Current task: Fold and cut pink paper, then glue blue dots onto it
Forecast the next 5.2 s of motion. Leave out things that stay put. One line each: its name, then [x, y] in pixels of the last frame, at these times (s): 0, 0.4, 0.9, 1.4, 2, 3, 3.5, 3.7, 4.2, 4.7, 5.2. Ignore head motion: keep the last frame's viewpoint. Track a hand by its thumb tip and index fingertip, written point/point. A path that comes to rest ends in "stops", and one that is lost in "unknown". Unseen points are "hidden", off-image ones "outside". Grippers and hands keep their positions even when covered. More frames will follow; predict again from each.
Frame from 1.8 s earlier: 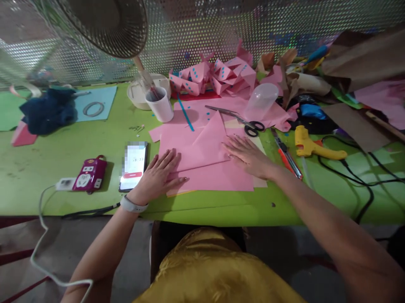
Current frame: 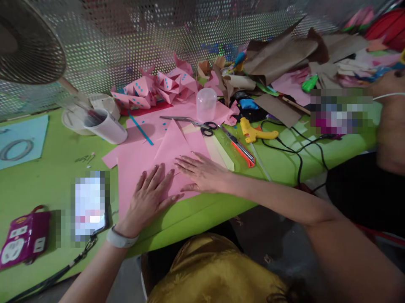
folded pink paper: [173, 153] [172, 152] [174, 153] [171, 152] [169, 162] [172, 159] [171, 153] [171, 152] [169, 160] [168, 159] [170, 151]
left hand: [176, 195]/[174, 170] [175, 197]/[172, 171] [177, 196]/[173, 172] [176, 201]/[171, 173] [138, 213]/[126, 183] [165, 186]/[149, 191] [189, 172]/[172, 184] [186, 173]/[169, 186] [151, 193]/[134, 206] [153, 182]/[139, 199] [164, 171]/[157, 186]
right hand: [181, 191]/[172, 166] [175, 201]/[167, 172] [197, 187]/[194, 156] [176, 198]/[170, 168] [185, 179]/[185, 159] [200, 160]/[212, 159] [181, 171]/[192, 169] [179, 173]/[193, 168] [179, 173]/[193, 169] [182, 169]/[196, 166] [238, 80]/[238, 77]

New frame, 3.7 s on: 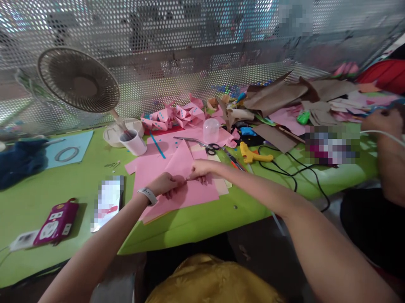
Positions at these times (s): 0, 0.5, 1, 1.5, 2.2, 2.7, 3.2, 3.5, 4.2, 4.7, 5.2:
beige cloth with zigzag edges: hidden hidden hidden hidden hidden [221, 111] [174, 189] [166, 201] [175, 211] [173, 212] [173, 196]
folded beige cloth: [241, 114] [241, 114] [241, 114] [241, 114] [236, 109] [224, 108] [185, 178] [184, 180] [191, 187] [224, 183] [229, 104]
left hand: [189, 184]/[174, 193] [160, 197]/[144, 207] [163, 187]/[150, 201] [173, 179]/[165, 191] [171, 180]/[164, 191] [167, 174]/[167, 182] [159, 175]/[169, 165] [173, 195]/[174, 168] [187, 201]/[185, 211] [183, 204]/[177, 211] [175, 185]/[176, 188]
right hand: [184, 183]/[196, 181] [184, 184]/[197, 181] [186, 179]/[198, 178] [239, 114]/[239, 111] [238, 112]/[238, 100] [233, 109]/[229, 107] [180, 167]/[175, 174] [173, 183]/[174, 174] [186, 197]/[180, 173] [221, 189]/[215, 175] [213, 128]/[214, 125]

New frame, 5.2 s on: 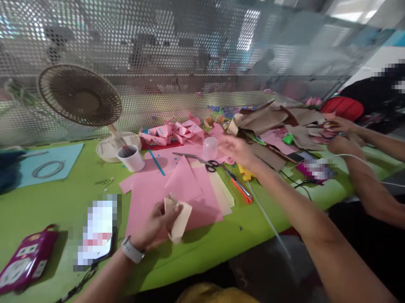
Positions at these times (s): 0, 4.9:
beige cloth with zigzag edges: [179, 219] [186, 276]
right hand: [218, 147]/[218, 143] [204, 222]/[182, 215]

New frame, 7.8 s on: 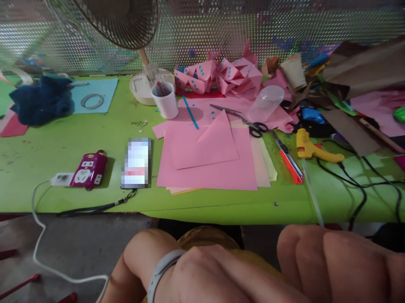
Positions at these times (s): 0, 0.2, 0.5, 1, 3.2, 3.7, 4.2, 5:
beige cloth with zigzag edges: hidden hidden hidden [252, 220] hidden hidden [255, 235] hidden

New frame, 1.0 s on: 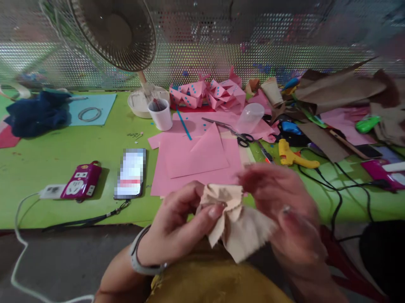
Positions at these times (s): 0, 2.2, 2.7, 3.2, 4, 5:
beige cloth with zigzag edges: [234, 219] hidden hidden [234, 230] hidden hidden
right hand: [278, 215]/[252, 174] [315, 262]/[289, 293] unknown

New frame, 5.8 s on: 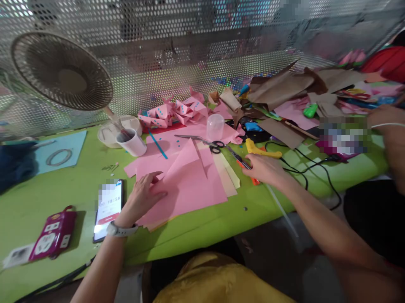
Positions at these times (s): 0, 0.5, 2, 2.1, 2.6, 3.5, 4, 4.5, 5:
folded pink paper: [183, 168] [180, 169] [182, 182] [182, 190] [180, 185] [174, 183] [181, 183] stops
orange utility knife: [247, 169] [256, 169] [233, 171] stops
left hand: [165, 189]/[162, 177] [164, 191]/[160, 184] [151, 180]/[146, 177] [159, 183]/[158, 170] [175, 207]/[180, 183] [170, 207]/[167, 186] [184, 214]/[173, 187] [180, 206]/[179, 185] [183, 207]/[180, 187]
right hand: [245, 168]/[248, 164] [250, 166]/[251, 165] [217, 198]/[214, 198] [214, 208]/[212, 208] [219, 204]/[216, 205] [172, 170]/[175, 171] [182, 179]/[177, 161] [185, 200]/[180, 179] [184, 199]/[180, 177]

